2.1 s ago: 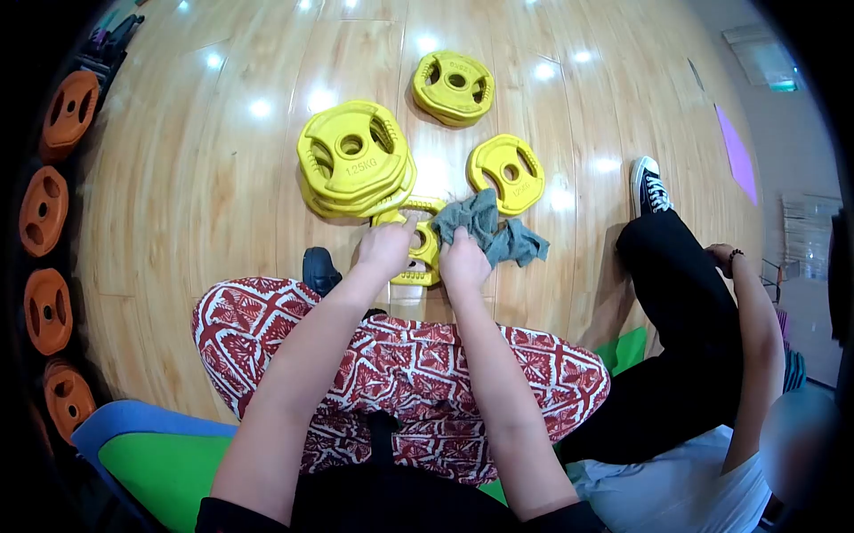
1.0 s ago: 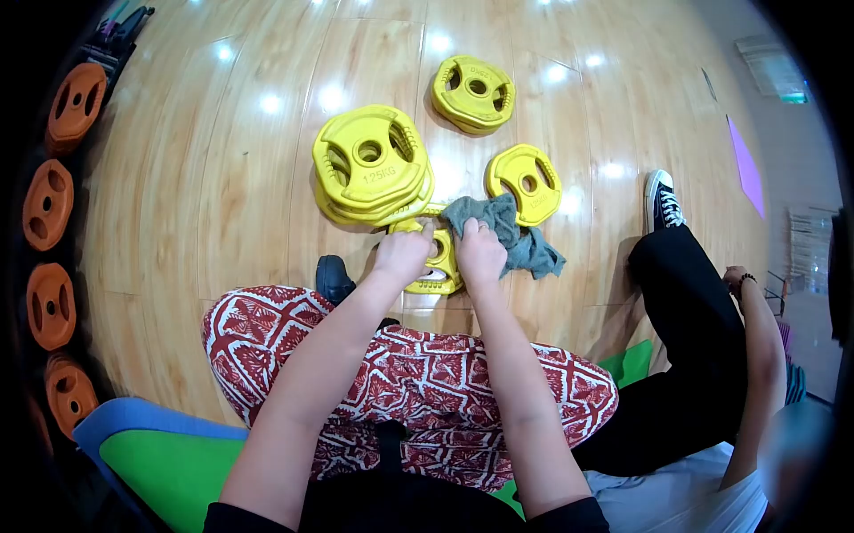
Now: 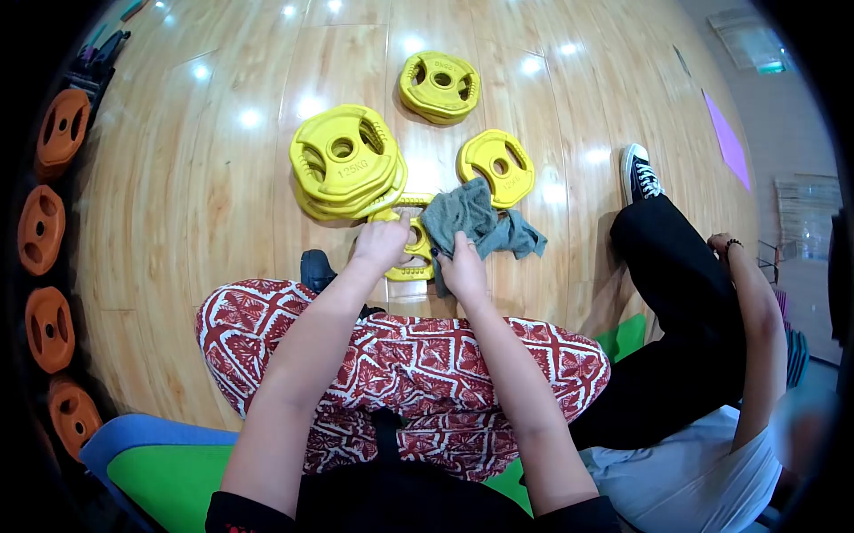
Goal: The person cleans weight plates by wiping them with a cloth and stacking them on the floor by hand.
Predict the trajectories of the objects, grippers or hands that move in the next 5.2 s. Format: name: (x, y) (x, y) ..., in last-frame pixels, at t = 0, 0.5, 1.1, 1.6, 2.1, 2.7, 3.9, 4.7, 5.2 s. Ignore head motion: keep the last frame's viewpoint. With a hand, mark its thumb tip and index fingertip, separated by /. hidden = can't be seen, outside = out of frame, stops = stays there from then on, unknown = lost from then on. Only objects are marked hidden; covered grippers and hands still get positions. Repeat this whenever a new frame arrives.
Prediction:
left hand: (404, 259)/(400, 215) (413, 265)/(399, 223) (427, 261)/(387, 226) (426, 257)/(388, 227) (414, 267)/(383, 239) (416, 265)/(385, 241) (417, 261)/(387, 242) (380, 285)/(379, 249) (419, 296)/(399, 268)
right hand: (439, 256)/(454, 244) (482, 214)/(495, 219) (438, 242)/(454, 227) (456, 206)/(465, 208) (431, 237)/(447, 207) (450, 222)/(452, 218) (467, 213)/(468, 217) (469, 204)/(472, 212) (457, 236)/(475, 240)

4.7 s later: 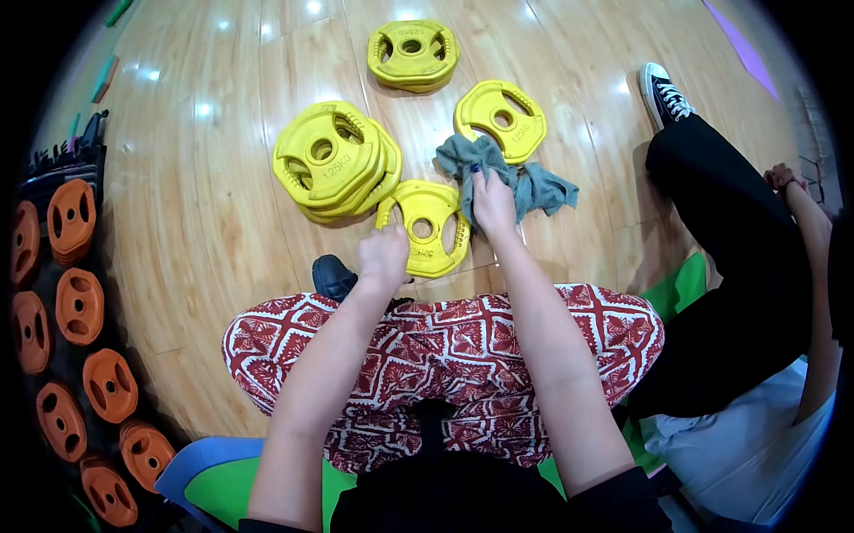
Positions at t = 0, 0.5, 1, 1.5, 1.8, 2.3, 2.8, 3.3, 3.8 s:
yellow weight plate: (422, 229) (439, 228) (445, 208) (432, 213) (434, 207) (436, 207) (413, 201) (436, 204) (436, 203)
grey-green cloth: (504, 180) (504, 193) (508, 177) (494, 189) (498, 181) (497, 185) (481, 191) (518, 164) (523, 171)
left hand: (403, 274)/(392, 238) (444, 278)/(417, 253) (461, 258)/(423, 216) (459, 264)/(423, 218) (457, 255)/(430, 226) (455, 258)/(427, 225) (416, 248)/(408, 219) stops
right hand: (475, 168)/(483, 176) (472, 205)/(493, 206) (462, 179)/(469, 175) (464, 212)/(466, 213) (455, 182)/(463, 183) (473, 211)/(475, 210) (418, 225)/(435, 225) (529, 165)/(537, 180) (540, 179)/(544, 181)

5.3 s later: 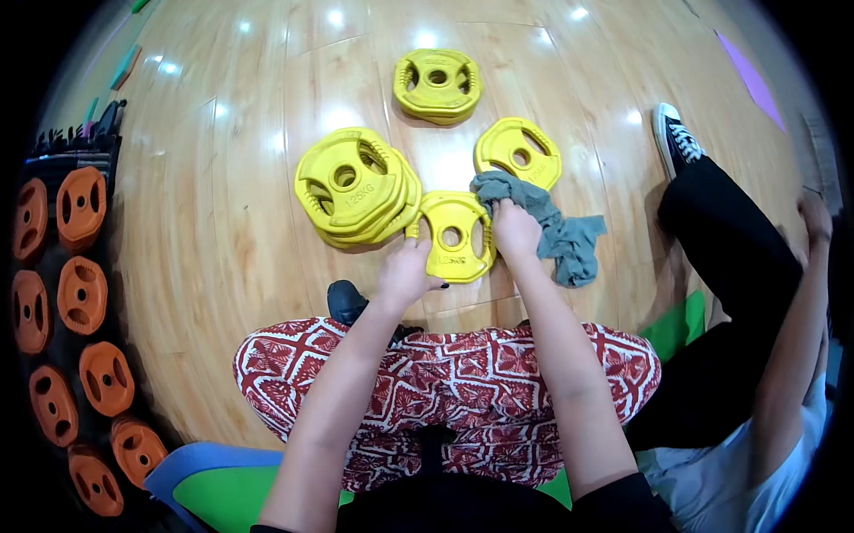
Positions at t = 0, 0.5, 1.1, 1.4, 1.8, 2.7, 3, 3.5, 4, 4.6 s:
yellow weight plate: (451, 237) (451, 237) (442, 238) (449, 238) (447, 239) (434, 238) (449, 239) (442, 249) (436, 224) (450, 238)
grey-green cloth: (544, 224) (539, 227) (520, 234) (538, 236) (510, 228) (501, 235) (513, 231) (505, 235) (505, 247) (536, 223)
left hand: (438, 282)/(425, 245) (441, 280)/(424, 221) (438, 284)/(421, 224) (438, 286)/(422, 222) (419, 280)/(420, 248) (420, 279)/(420, 249) (418, 279)/(419, 248) (420, 279)/(418, 248) (416, 277)/(422, 238) (424, 278)/(424, 226)
right hand: (496, 203)/(503, 211) (472, 213)/(479, 219) (463, 264)/(468, 264) (503, 219)/(505, 230) (495, 241)/(497, 245) (452, 267)/(457, 268) (522, 241)/(524, 244) (488, 255)/(489, 255) (435, 282)/(436, 276) (548, 238)/(551, 236)

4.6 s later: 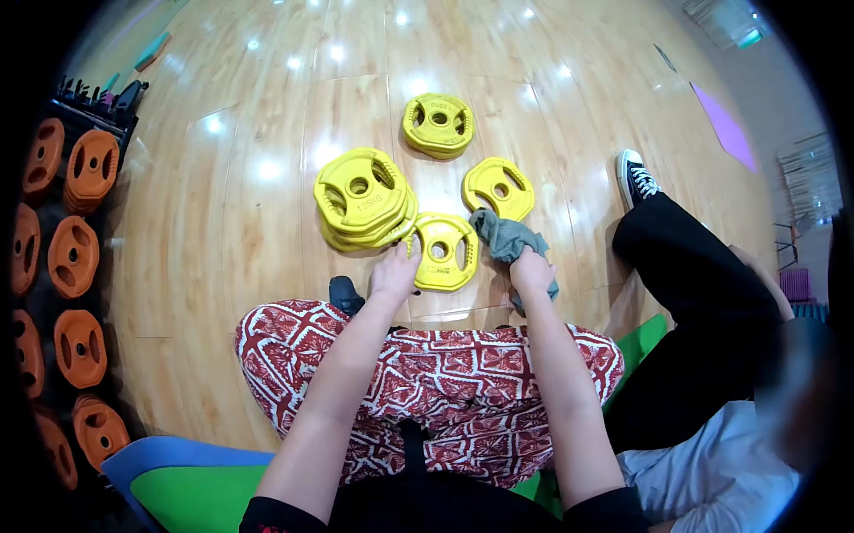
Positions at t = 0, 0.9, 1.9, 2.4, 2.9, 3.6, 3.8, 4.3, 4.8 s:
yellow weight plate: (439, 251) hidden hidden (431, 235) (414, 236) (414, 235) (409, 233) (423, 229) (432, 153)
grey-green cloth: (511, 244) (498, 237) (483, 243) (510, 225) (492, 243) (505, 240) (484, 245) (504, 243) (507, 244)
left hand: (413, 284)/(419, 238) (436, 243)/(436, 241) (435, 242)/(435, 235) (391, 222)/(412, 220) (380, 222)/(397, 216) (376, 222)/(392, 216) (372, 224)/(391, 229) (409, 220)/(409, 228) (418, 120)/(424, 129)
right hand: (521, 256)/(523, 256) (444, 253)/(458, 259) (428, 246)/(433, 238) (487, 216)/(488, 224) (461, 220)/(464, 229) (459, 227)/(462, 235) (421, 259)/(426, 261) (480, 262)/(479, 264) (477, 257)/(477, 265)

